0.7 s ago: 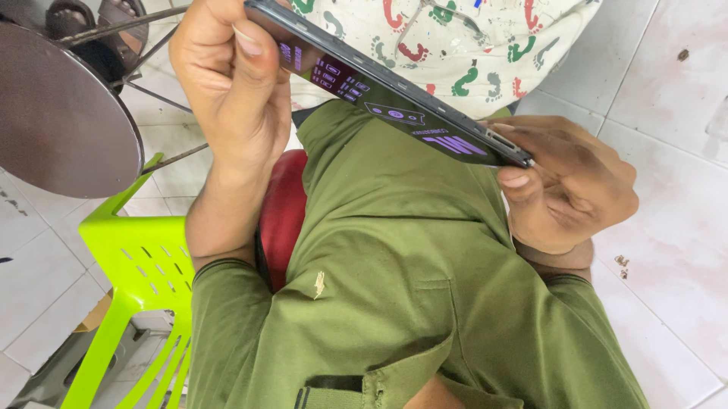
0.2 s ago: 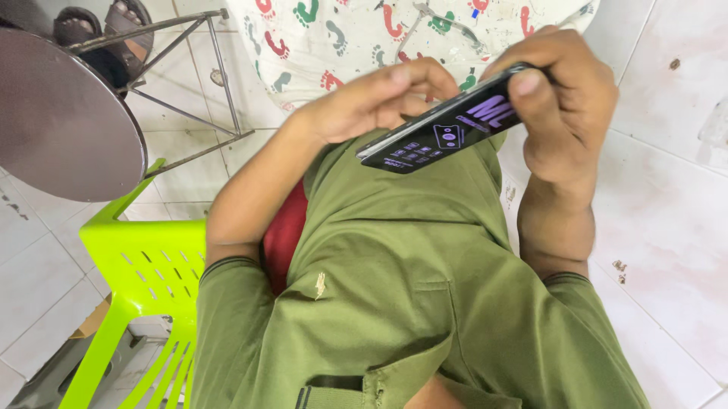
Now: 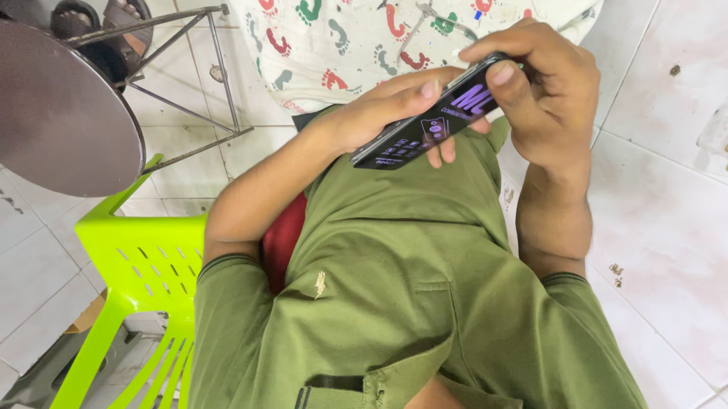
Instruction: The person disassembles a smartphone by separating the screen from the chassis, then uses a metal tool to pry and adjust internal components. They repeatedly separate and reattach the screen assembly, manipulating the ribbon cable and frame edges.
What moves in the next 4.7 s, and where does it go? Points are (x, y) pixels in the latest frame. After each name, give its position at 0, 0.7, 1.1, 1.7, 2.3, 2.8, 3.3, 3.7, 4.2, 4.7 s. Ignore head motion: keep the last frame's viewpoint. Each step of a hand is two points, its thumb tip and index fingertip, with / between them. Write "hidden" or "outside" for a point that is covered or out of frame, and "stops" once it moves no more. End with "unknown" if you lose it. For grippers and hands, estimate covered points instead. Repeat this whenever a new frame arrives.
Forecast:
phone screen with blue backing and ribbon cable: (435, 125) (463, 73) (455, 80) (475, 136) (497, 104) (509, 100) (583, 81) (601, 83) (600, 81) (538, 75)
gray smartphone chassis: (430, 109) (425, 70) (391, 59) (352, 61) (357, 70) (337, 75) (364, 59) (363, 61) (369, 48) (370, 69)
left hand: (429, 83)/(479, 83) (445, 87)/(415, 4) (376, 20)/(417, 6) (272, 6)/(406, 7) (319, 88)/outside (317, 96)/outside (359, 99)/outside (349, 84)/outside (340, 72)/outside (357, 104)/outside
right hand: (495, 63)/(491, 45) (423, 118)/(453, 21) (473, 74)/(460, 28) (533, 135)/(443, 113) (463, 179)/(534, 65) (464, 180)/(540, 75) (543, 155)/(632, 45) (592, 136)/(674, 46) (554, 135)/(659, 39) (470, 140)/(614, 52)

